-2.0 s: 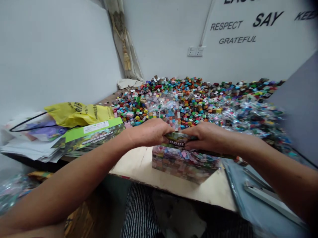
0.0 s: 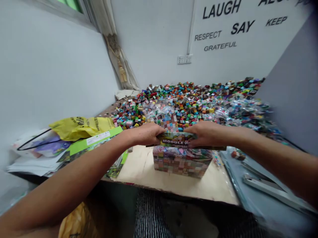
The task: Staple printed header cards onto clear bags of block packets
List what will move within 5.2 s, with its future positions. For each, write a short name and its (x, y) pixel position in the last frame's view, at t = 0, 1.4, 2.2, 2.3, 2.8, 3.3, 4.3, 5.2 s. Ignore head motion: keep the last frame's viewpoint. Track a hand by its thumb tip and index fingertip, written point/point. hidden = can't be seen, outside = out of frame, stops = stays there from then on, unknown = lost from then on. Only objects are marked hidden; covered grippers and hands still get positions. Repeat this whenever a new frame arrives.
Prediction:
clear bag of blocks with printed header card: (181, 156) (186, 150) (183, 153) (183, 153) (179, 157) stops
grey metal plier stapler: (276, 192) (276, 192) outside outside (232, 125) (241, 119) (231, 120) (272, 119)
left hand: (156, 143)/(158, 143) (193, 136)/(191, 140) (192, 140)/(191, 142) (192, 141)/(192, 142) (192, 141)/(195, 140) (193, 141)/(196, 140) (193, 142)/(194, 142) (190, 140)/(192, 141)
right hand: (192, 143)/(188, 141) (266, 171)/(253, 150) outside outside/(305, 83) (215, 123)/(211, 120) (229, 107)/(227, 96) (212, 110)/(220, 112) (265, 109)/(255, 87)

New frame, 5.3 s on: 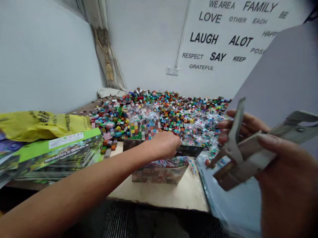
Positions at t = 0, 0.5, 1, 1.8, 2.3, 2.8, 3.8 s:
clear bag of blocks with printed header card: (160, 165) (157, 165) (156, 166) (154, 167) (153, 166) (150, 166) (147, 170)
grey metal plier stapler: (256, 151) (205, 154) (210, 135) (174, 128) (172, 126) (199, 126) (149, 134)
left hand: (171, 149)/(173, 149) (151, 150)/(155, 150) (145, 150)/(147, 152) (147, 153)/(151, 152) (137, 155)/(141, 151) (131, 156)/(135, 154) (126, 161)/(136, 147)
right hand: (240, 136)/(223, 116) (186, 148)/(188, 144) (216, 118)/(210, 101) (156, 121)/(164, 120) (155, 120)/(162, 121) (191, 106)/(186, 81) (118, 130)/(128, 121)

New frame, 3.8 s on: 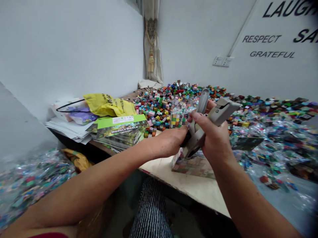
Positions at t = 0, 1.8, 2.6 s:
clear bag of blocks with printed header card: (201, 161) (215, 156) (202, 156)
grey metal plier stapler: (206, 126) outside hidden
left hand: (179, 146)/(189, 135) (185, 144)/(183, 140) (185, 154)/(180, 130)

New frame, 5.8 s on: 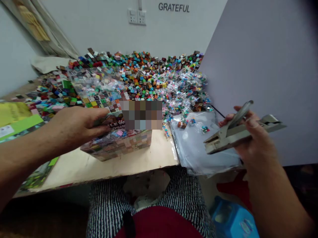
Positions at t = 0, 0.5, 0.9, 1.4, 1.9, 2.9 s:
grey metal plier stapler: (238, 134) (253, 141) (256, 139) (215, 135) (183, 131) (123, 52)
left hand: (107, 127)/(103, 123) (108, 127)/(103, 123) (107, 128)/(101, 125) (104, 128)/(108, 127) (103, 127)/(105, 126) (105, 128)/(107, 128)
right hand: (247, 120)/(237, 110) outside/(252, 102) outside/(260, 97) unknown

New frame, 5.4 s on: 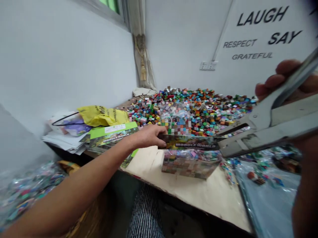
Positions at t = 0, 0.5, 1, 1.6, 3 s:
clear bag of blocks with printed header card: (190, 159) (185, 158) (181, 161) (178, 159) (192, 157)
grey metal plier stapler: hidden (155, 121) (127, 132) (131, 131) hidden
left hand: (163, 145)/(163, 142) (165, 147)/(169, 146) (160, 147)/(165, 143) (164, 155)/(165, 138) (161, 138)/(156, 124)

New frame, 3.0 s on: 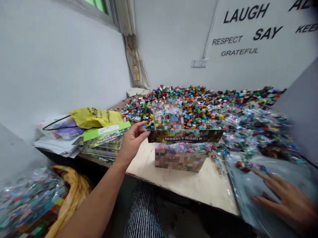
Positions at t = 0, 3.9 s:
left hand: (151, 134)/(147, 122) (142, 182)/(141, 178)
right hand: (255, 189)/(256, 167) (171, 159)/(168, 153)

